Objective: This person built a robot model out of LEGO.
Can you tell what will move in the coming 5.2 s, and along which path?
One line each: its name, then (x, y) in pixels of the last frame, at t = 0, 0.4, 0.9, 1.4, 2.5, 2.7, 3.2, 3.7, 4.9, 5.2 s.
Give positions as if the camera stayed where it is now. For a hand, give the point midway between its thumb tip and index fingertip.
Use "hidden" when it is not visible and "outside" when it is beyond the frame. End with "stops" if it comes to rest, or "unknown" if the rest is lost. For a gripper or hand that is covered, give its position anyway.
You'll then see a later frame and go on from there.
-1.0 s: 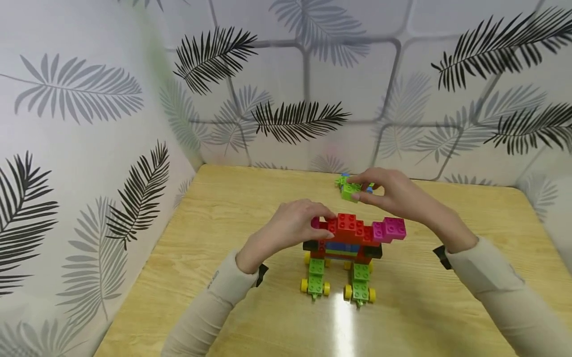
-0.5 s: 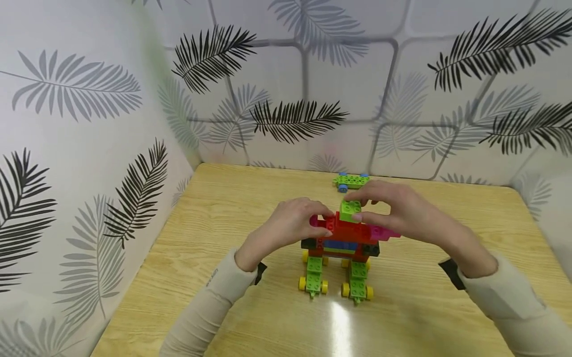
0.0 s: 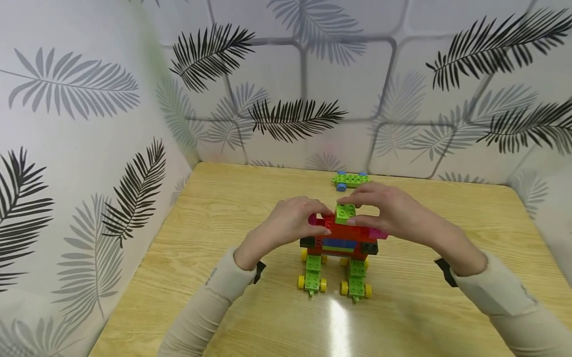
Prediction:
right hand: (342, 212) (341, 215) (340, 217) (339, 215) (348, 179) (347, 178) (348, 176) (348, 179) (353, 180) (354, 178)

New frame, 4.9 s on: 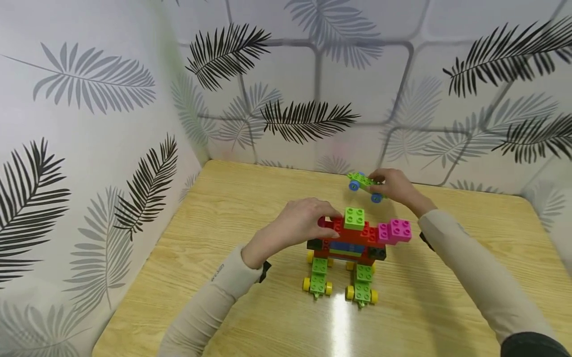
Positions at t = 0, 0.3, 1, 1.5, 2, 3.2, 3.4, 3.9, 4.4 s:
green car base with blue wheels: (367, 184) (369, 183) (376, 181) (377, 179) (373, 189) (358, 213) (357, 212) (357, 214) hidden
left hand: (338, 224) (338, 224) (338, 224) (338, 223) (338, 224) (328, 224) stops
right hand: (363, 183) (364, 182) (370, 180) (373, 180) (369, 192) (352, 212) stops

